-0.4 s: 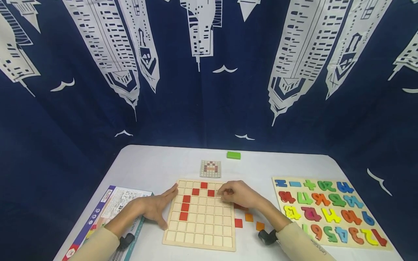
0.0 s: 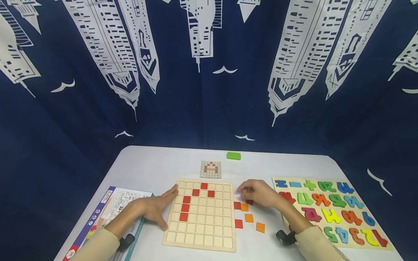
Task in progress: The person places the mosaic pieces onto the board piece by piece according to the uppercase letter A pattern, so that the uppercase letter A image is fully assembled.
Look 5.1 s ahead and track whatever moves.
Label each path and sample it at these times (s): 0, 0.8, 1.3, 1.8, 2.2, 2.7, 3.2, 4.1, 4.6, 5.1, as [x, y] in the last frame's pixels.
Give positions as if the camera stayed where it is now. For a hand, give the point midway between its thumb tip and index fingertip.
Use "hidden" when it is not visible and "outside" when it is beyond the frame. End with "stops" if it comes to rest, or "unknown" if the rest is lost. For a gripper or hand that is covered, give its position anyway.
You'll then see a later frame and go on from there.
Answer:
red square mosaic tile: [250, 202] [249, 200] [249, 199] [246, 197] [235, 196] [221, 199] [219, 201] stops
right hand: [244, 195] [252, 200] [251, 200] [248, 197] [239, 195] [225, 197] [223, 199] stops

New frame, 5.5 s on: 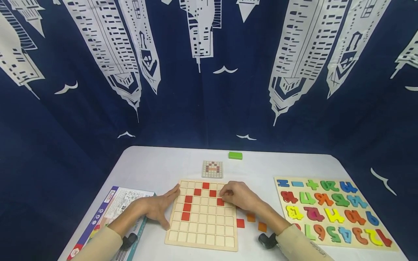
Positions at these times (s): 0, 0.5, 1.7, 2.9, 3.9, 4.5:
red square mosaic tile: [239, 205] [239, 205] [239, 203] [238, 197] [222, 208] [220, 210]
right hand: [226, 198] [240, 197] [242, 203] [242, 197] [227, 206] [226, 208]

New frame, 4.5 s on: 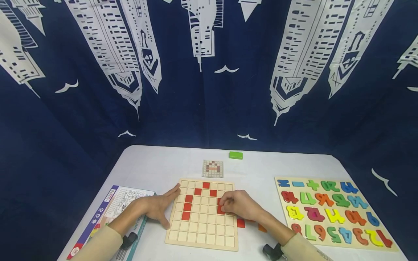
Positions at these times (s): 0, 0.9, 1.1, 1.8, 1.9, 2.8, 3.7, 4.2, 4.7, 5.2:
red square mosaic tile: [240, 223] [240, 223] [240, 223] [240, 223] [240, 223] [241, 223] [240, 223] [241, 220] [238, 221] [223, 217]
right hand: [226, 208] [226, 208] [226, 208] [226, 208] [227, 208] [244, 220] [244, 222] [244, 219] [239, 218] [226, 216]

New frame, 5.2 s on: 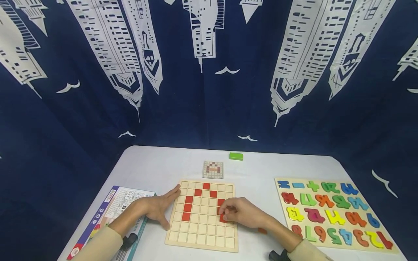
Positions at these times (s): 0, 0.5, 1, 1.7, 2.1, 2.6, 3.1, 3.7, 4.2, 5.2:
orange square mosaic tile: hidden hidden hidden hidden hidden hidden [247, 208] [247, 207] [246, 209] [232, 205]
right hand: [226, 216] [223, 218] [223, 217] [223, 217] [223, 218] [232, 209] [253, 203] [250, 207] [250, 207] [236, 203]

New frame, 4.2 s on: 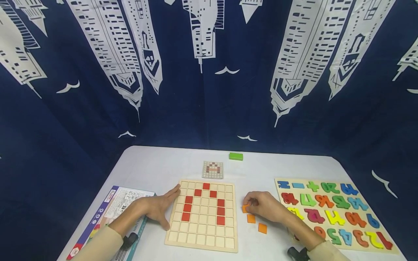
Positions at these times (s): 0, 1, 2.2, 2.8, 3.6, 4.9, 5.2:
orange square mosaic tile: [246, 209] [232, 205] [204, 206] [195, 208] stops
right hand: [250, 207] [236, 204] [210, 204] [201, 207] [200, 207] [230, 199] [251, 206]

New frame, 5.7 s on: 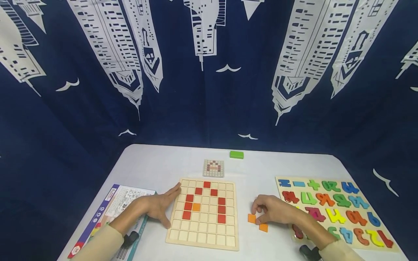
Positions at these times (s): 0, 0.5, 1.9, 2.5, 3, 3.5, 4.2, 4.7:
orange square mosaic tile: [251, 218] [251, 219] [247, 217] [234, 211] [222, 207] [211, 205] [204, 208] [204, 208]
right hand: [259, 218] [254, 219] [251, 215] [238, 209] [226, 204] [215, 202] [208, 206] [209, 206]

